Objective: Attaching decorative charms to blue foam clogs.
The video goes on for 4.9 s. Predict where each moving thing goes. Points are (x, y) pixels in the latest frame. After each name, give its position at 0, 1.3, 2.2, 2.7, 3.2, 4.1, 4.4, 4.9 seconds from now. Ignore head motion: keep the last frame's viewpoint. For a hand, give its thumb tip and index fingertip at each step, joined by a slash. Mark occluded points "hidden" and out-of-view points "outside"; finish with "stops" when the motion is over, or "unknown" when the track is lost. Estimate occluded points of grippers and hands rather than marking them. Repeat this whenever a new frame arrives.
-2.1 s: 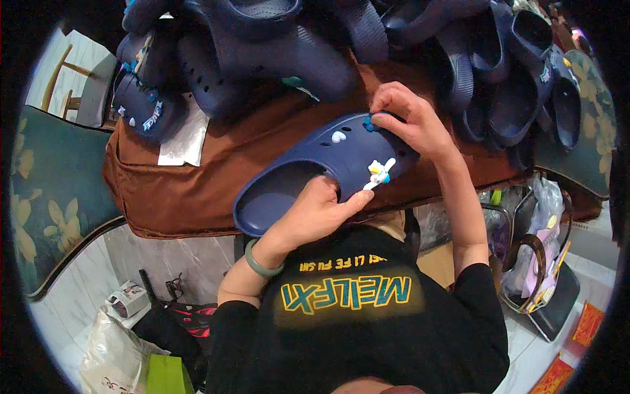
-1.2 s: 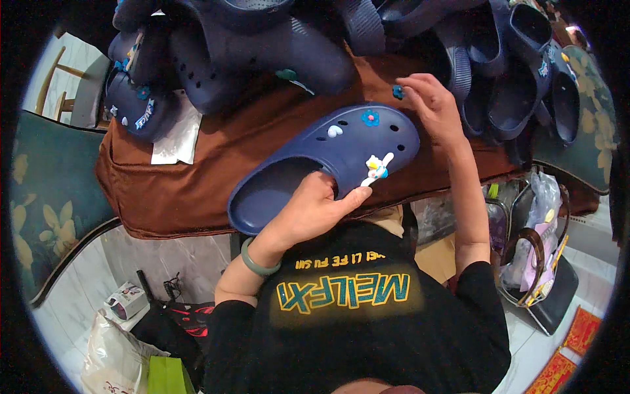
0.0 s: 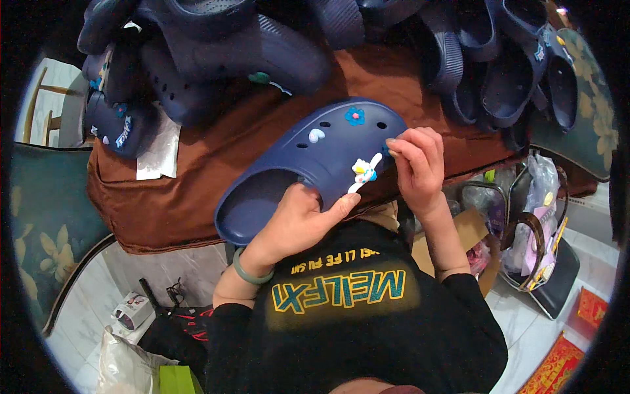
navy foam clog with flower charms: (313, 167) (450, 126) hidden hidden hidden hidden hidden hidden
navy foam clog with bunny and Alice charms: hidden hidden hidden hidden (425, 16) (308, 166) (301, 193) (304, 184)
blue flower charm: (354, 116) (411, 53) hidden hidden hidden hidden hidden hidden
blue flower charm: (388, 150) (473, 80) hidden hidden hidden hidden hidden hidden
white bunny charm: hidden hidden hidden hidden outside (325, 122) (339, 145) (346, 91)
blue flower charm: hidden hidden hidden hidden outside (360, 119) (365, 126) (374, 139)
pale heart charm: hidden hidden hidden hidden hidden (363, 153) (373, 180) (374, 179)
blue Alice banner charm: hidden hidden hidden hidden (459, 4) (330, 184) (341, 207) (342, 205)
left hand: (354, 196)/(355, 175) (426, 188)/(420, 164) (343, 150)/(339, 126) (336, 150)/(336, 132) (377, 168)/(361, 104) (244, 170)/(242, 159) (342, 191)/(349, 165) (344, 192)/(349, 165)
right hand: (392, 149)/(394, 140) (349, 205)/(390, 144) unknown

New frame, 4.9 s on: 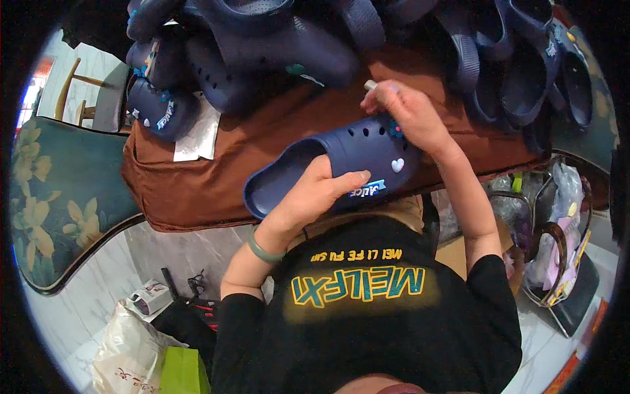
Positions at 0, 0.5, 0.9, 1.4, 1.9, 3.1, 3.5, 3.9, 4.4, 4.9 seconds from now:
navy foam clog with bunny and Alice charms: (333, 165) (332, 166) (334, 163) (330, 149) (330, 148) (344, 142) (331, 142) (322, 147) (330, 140) (325, 146)
white bunny charm: (372, 88) (401, 120) (396, 117) (417, 80) (402, 79) stops
blue flower charm: (397, 129) (394, 127) hidden hidden hidden (389, 85) stops
pale heart charm: (398, 165) (395, 164) (395, 162) (387, 139) (389, 138) (375, 132) hidden hidden hidden hidden
blue Alice banner charm: (367, 189) (366, 189) (365, 186) (360, 167) (359, 167) (343, 165) (359, 162) (355, 165) (350, 181) (408, 144)
left hand: (369, 176)/(375, 154) (368, 174)/(375, 155) (369, 172)/(374, 150) (361, 151)/(364, 132) (353, 139)/(366, 130) (325, 134)/(339, 129) (353, 132)/(363, 127) (353, 133)/(360, 129) (343, 136)/(351, 133) (335, 120)/(360, 130)
right hand: (382, 88)/(371, 98) (393, 140)/(385, 116) (385, 126)/(398, 114) (399, 79)/(406, 82) (383, 151)/(378, 103) (357, 131)/(389, 87) (406, 104)/(402, 91) (399, 115)/(405, 95) (356, 180)/(357, 169) (407, 152)/(411, 138)

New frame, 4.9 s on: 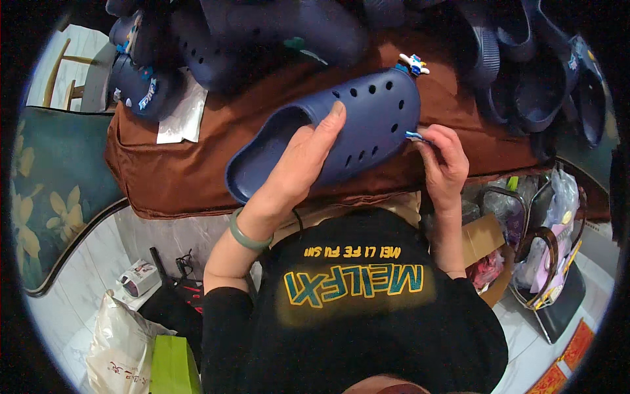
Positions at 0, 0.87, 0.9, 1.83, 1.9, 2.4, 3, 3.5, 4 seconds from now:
white bunny charm: (414, 65) (414, 65) (414, 65) (421, 68) (408, 75) (377, 93) (359, 99) stops
blue Alice banner charm: (414, 136) (354, 156) (354, 156) (373, 156) stops
left hand: (339, 103)/(364, 117) (343, 115)/(361, 131) (344, 116)/(362, 132) (368, 157)/(368, 131) (368, 157)/(368, 131) (366, 156)/(364, 137) (369, 161)/(366, 140) (369, 159)/(366, 130) (367, 155)/(367, 128)
right hand: (412, 144)/(419, 130) (368, 151)/(382, 136) (368, 152)/(382, 137) (427, 78)/(427, 64) (421, 85)/(422, 70) (394, 104)/(389, 88) (383, 116)/(371, 99) (403, 89)/(396, 80) (397, 71)/(398, 58)

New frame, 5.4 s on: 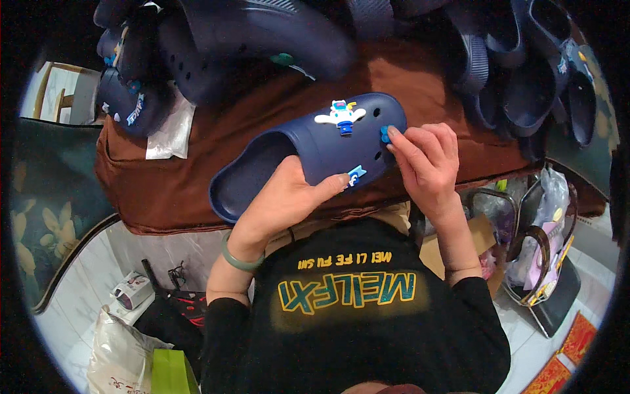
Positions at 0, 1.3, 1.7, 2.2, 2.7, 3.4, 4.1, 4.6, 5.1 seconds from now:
navy foam clog with bunny and Alice charms: (310, 155) (305, 159) (300, 162) (292, 165) (295, 164) (292, 162) (331, 191) hidden outside
white bunny charm: (342, 116) (323, 130) (323, 128) (328, 127) (330, 132) (324, 131) (369, 161) hidden hidden
blue flower charm: (387, 135) (360, 172) (361, 171) (364, 170) (363, 171) (360, 172) (375, 212) hidden hidden
pale heart charm: hidden (387, 112) (380, 117) (369, 124) (365, 129) (363, 128) (399, 174) hidden hidden
blue Alice banner charm: (353, 177) (331, 191) (332, 189) (337, 188) (338, 190) (333, 190) (333, 215) hidden hidden
left hand: (346, 179)/(350, 156) (324, 195)/(318, 161) (323, 194)/(320, 158) (328, 194)/(327, 165) (328, 195)/(327, 178) (331, 195)/(330, 161) (320, 230)/(326, 205) unknown
right hand: (396, 148)/(393, 131) (403, 110)/(402, 100) (392, 122)/(386, 109) (375, 127)/(379, 115) (358, 177)/(366, 145) (393, 148)/(396, 134) (422, 123)/(417, 116) (412, 128)/(406, 123) (400, 134)/(394, 130)

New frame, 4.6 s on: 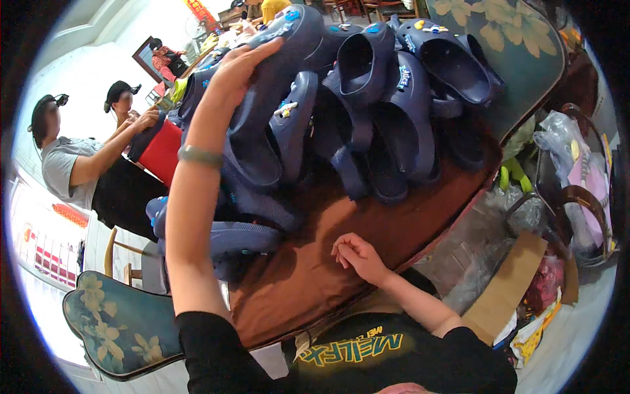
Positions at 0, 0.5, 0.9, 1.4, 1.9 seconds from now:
navy foam clog with bunny and Alice charms: (274, 67) (288, 77) (288, 77) (288, 77) hidden
navy foam clog with Alice and small charms: (364, 62) (364, 62) (361, 69) (307, 271) (307, 275)
left hand: (278, 47)/(282, 54) (376, 96)/(361, 69) (357, 127)/(348, 108) (275, 324)/(275, 318) (305, 280)/(309, 270)
right hand: (341, 247)/(336, 247) (337, 256)/(333, 255) (339, 249)/(334, 252) (379, 220)/(354, 218) (345, 246)/(340, 229)

